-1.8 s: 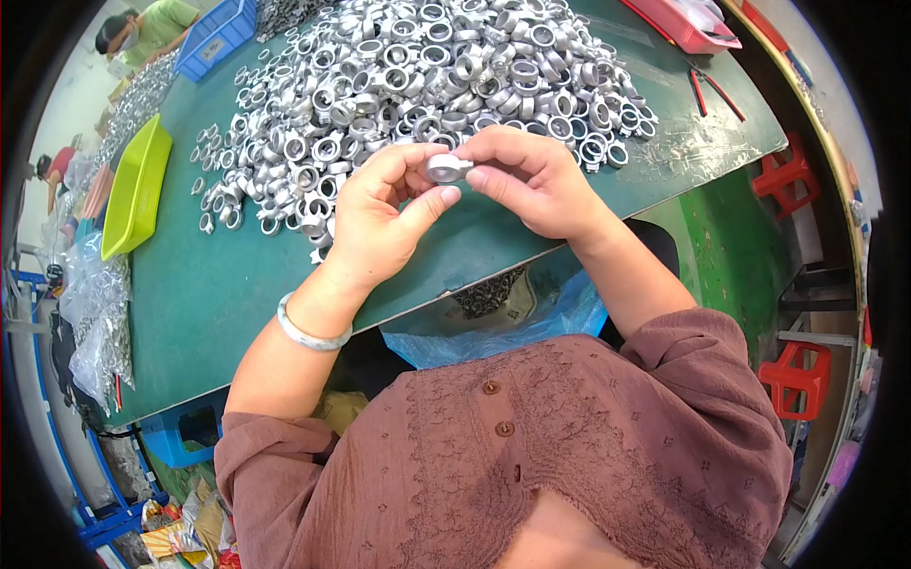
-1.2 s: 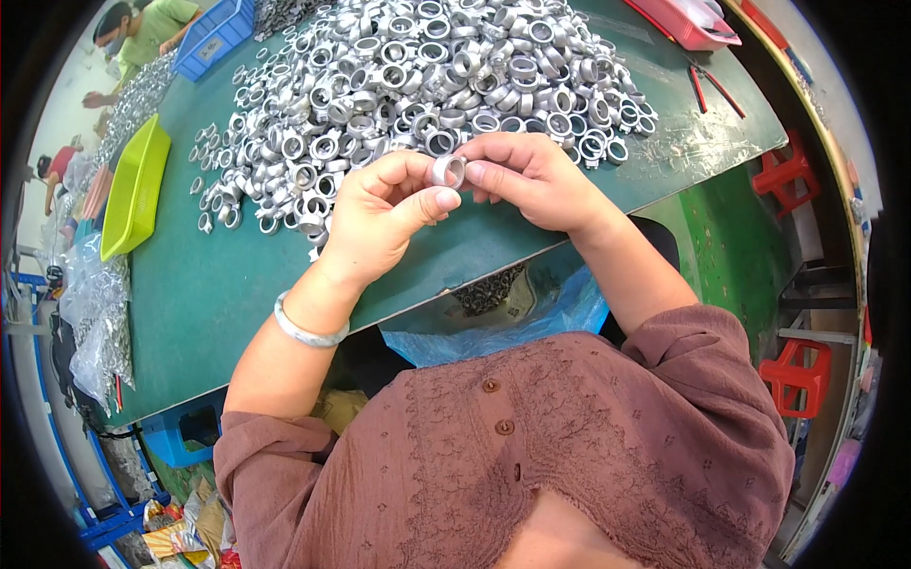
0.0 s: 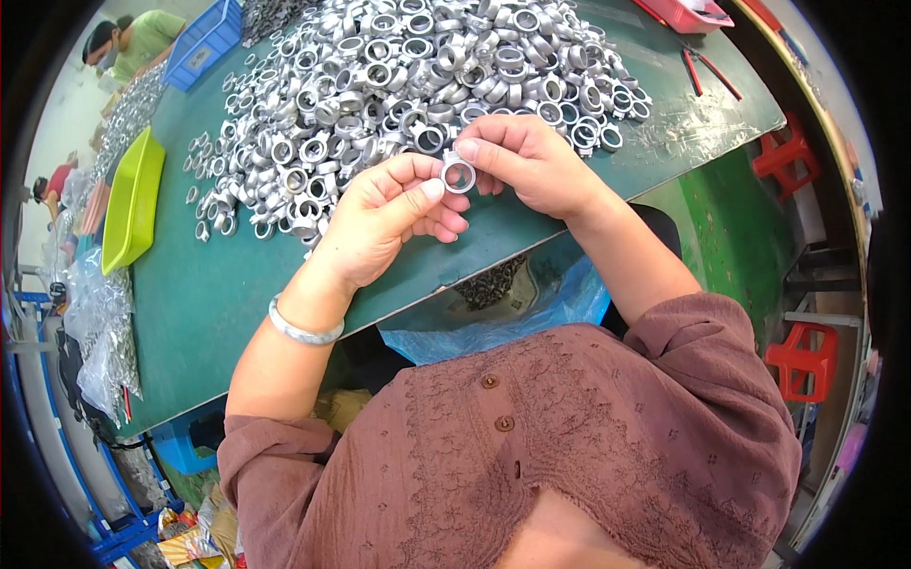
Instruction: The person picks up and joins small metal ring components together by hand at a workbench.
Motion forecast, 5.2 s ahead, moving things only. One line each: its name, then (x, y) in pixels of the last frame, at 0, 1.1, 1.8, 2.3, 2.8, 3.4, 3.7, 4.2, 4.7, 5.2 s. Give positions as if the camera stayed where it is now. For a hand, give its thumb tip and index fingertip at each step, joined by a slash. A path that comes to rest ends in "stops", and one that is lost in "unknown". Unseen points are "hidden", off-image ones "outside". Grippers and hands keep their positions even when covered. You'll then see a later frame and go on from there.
small silver metal ring clamp: (458, 175) (440, 163) (426, 163) (433, 170) hidden hidden hidden hidden hidden hidden
small silver metal ring clamp: hidden hidden hidden hidden hidden (442, 80) (441, 158) (445, 167) stops
left hand: (435, 179)/(454, 177) (416, 164)/(443, 148) (405, 160)/(434, 134) (417, 171)/(446, 144) (484, 297)/(500, 270) (456, 200)/(468, 174) (441, 180)/(446, 156) (446, 188)/(447, 162) (447, 189)/(446, 143) (443, 195)/(443, 147)
right hand: (463, 147)/(462, 169) (457, 164)/(455, 162) (468, 151)/(464, 143) (472, 141)/(466, 135) (469, 116)/(466, 101) (449, 91)/(456, 86) (457, 182)/(450, 168) (456, 191)/(455, 175) stops

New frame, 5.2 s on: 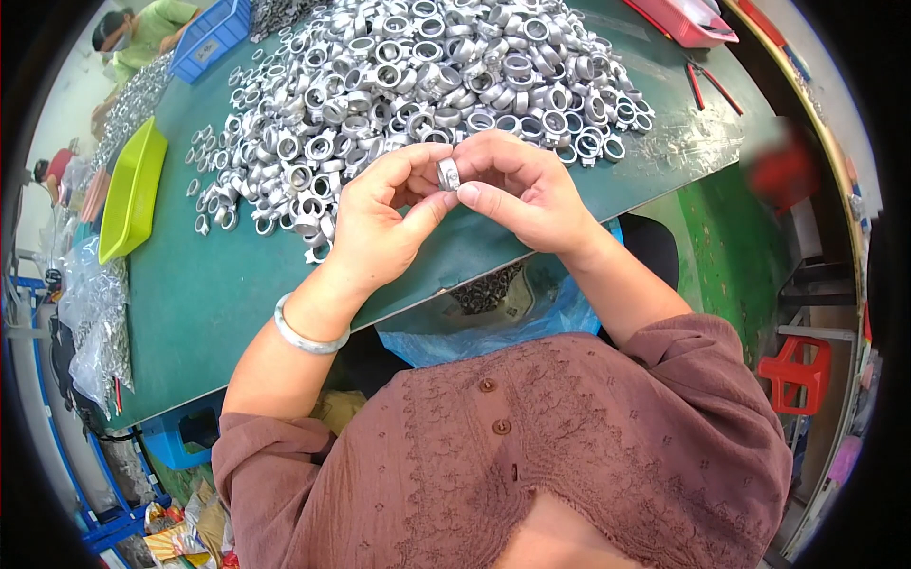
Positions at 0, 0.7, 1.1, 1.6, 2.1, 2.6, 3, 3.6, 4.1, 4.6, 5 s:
left hand: (447, 198)/(449, 151) (449, 204)/(445, 141) (451, 195)/(437, 135) (451, 204)/(438, 130) (447, 198)/(439, 128) (446, 201)/(450, 157) (440, 193)/(440, 141) stops
right hand: (465, 193)/(462, 177) (463, 198)/(461, 179) (461, 206)/(459, 179) (468, 196)/(462, 178) (466, 200)/(468, 192) (470, 186)/(465, 186) (472, 177)/(463, 185) (469, 176)/(459, 183) (471, 174)/(455, 177) (464, 192)/(457, 164) (460, 191)/(463, 161)

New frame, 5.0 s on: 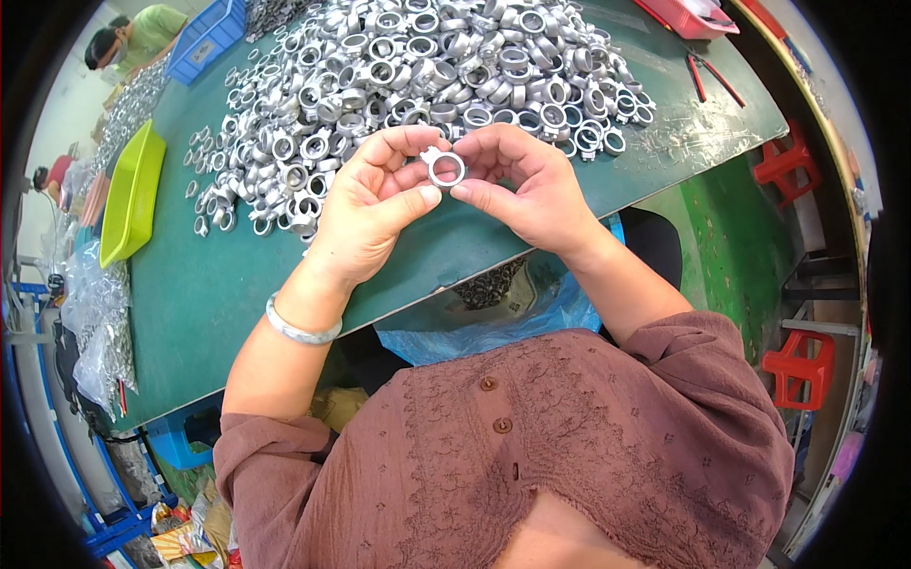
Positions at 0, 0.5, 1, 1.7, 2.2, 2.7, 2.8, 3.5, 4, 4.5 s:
small silver metal ring clamp: hidden hidden hidden hidden (468, 46) (444, 133) (441, 154) (441, 168) (444, 167) (459, 164)
left hand: (435, 192)/(430, 134) (436, 193)/(433, 133) (434, 193)/(430, 127) (480, 273)/(510, 267) (487, 304)/(514, 288) (439, 185)/(419, 135) (444, 186)/(430, 147) (441, 192)/(440, 154) (443, 190)/(442, 151) (450, 169)/(452, 158)
right hand: (457, 188)/(460, 157) (460, 192)/(460, 156) (463, 198)/(457, 157) (491, 82)/(480, 69) (486, 69)/(475, 59) (453, 140)/(454, 131) (445, 162)/(447, 155) (454, 183)/(451, 173) (456, 184)/(449, 172) (473, 181)/(465, 170)

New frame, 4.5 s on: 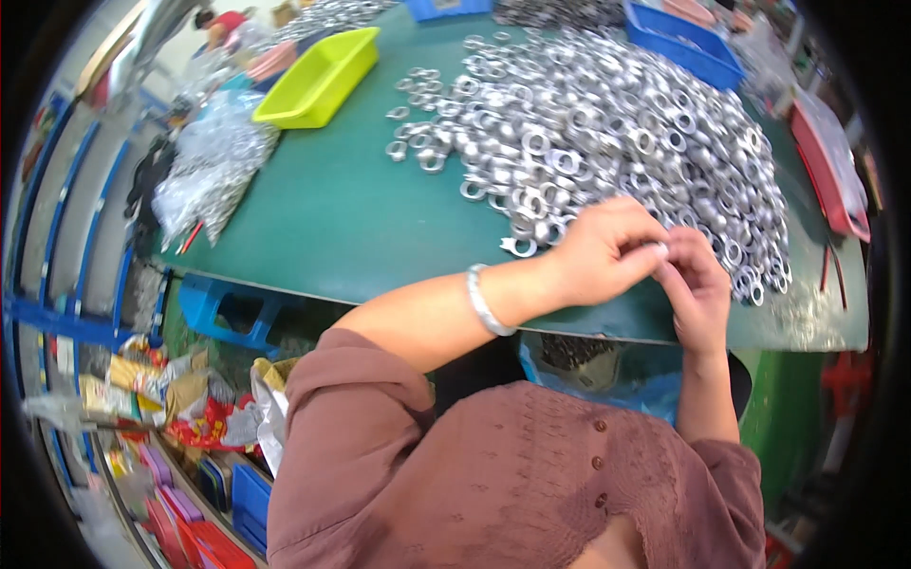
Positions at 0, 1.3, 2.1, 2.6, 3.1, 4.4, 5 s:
left hand: (658, 251)/(663, 243) (648, 262)/(659, 230) (649, 264)/(654, 233) (648, 268)/(649, 249) (642, 267)/(640, 254) (641, 269)/(656, 233) (637, 265)/(655, 210)
right hand: (660, 267)/(662, 257) (654, 259)/(660, 239) (657, 261)/(664, 225) (656, 262)/(670, 221) (661, 262)/(673, 221) (662, 265)/(679, 220) (665, 264)/(665, 230)

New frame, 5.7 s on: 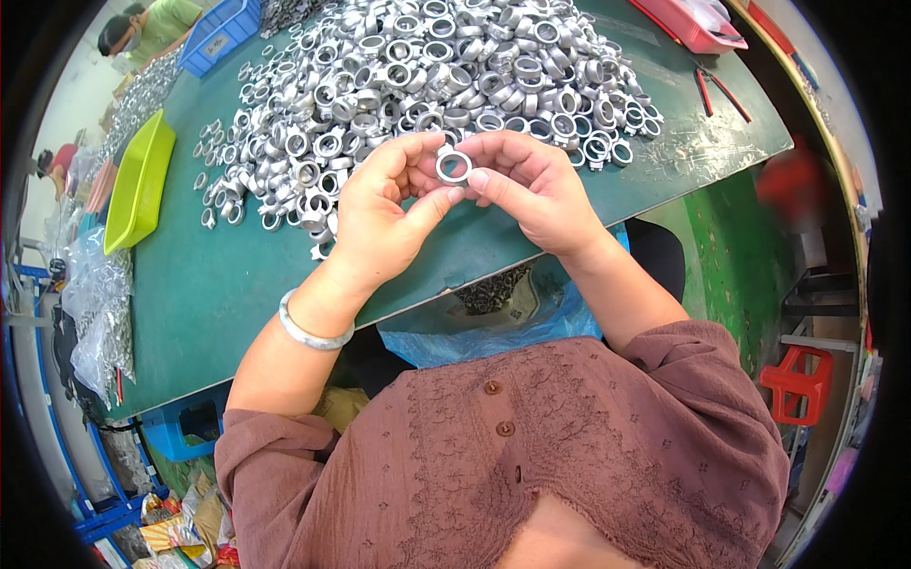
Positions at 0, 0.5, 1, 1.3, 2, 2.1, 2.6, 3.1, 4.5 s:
left hand: (455, 194)/(443, 138) (456, 196)/(447, 141) (455, 198)/(444, 132) (454, 196)/(444, 135) (456, 194)/(448, 139) (456, 195)/(449, 139) (457, 196)/(449, 138) (431, 162)/(444, 126) (444, 172)/(454, 132)
right hand: (475, 175)/(458, 155) (473, 178)/(459, 154) (476, 181)/(465, 152) (480, 174)/(463, 150) (478, 176)/(464, 149) (477, 177)/(465, 148) (473, 182)/(464, 145) (479, 175)/(475, 136) (463, 194)/(460, 135)

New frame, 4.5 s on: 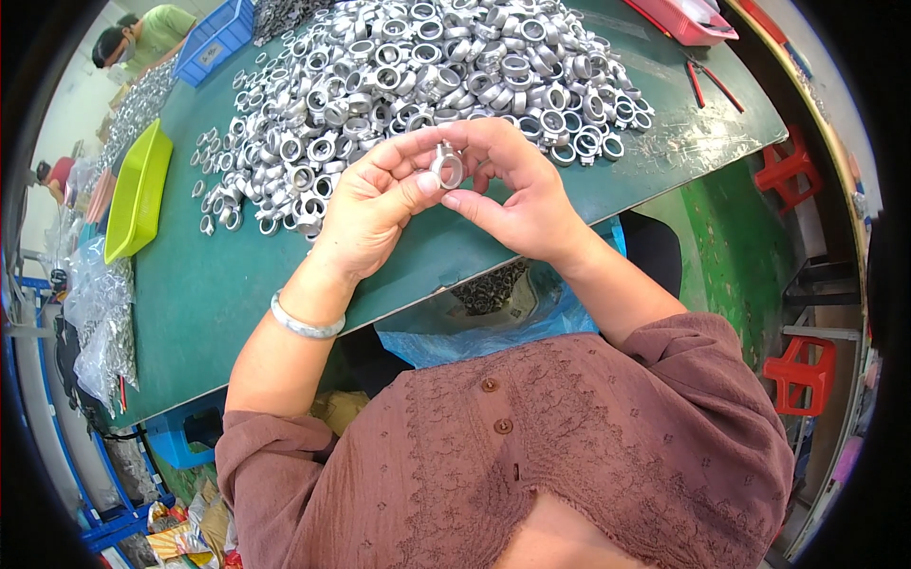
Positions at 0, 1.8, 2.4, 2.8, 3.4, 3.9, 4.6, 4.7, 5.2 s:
small silver metal ring clamp: (447, 169) (607, 120) (676, 142) (630, 95) (495, 103) (478, 134) (480, 144) stops
right hand: (455, 193)/(449, 135) (615, 135)/(586, 92) (690, 149)/(676, 116) (648, 103)/(628, 70) (518, 114)/(496, 76) (496, 137)/(481, 113) (490, 138)/(481, 130) stops

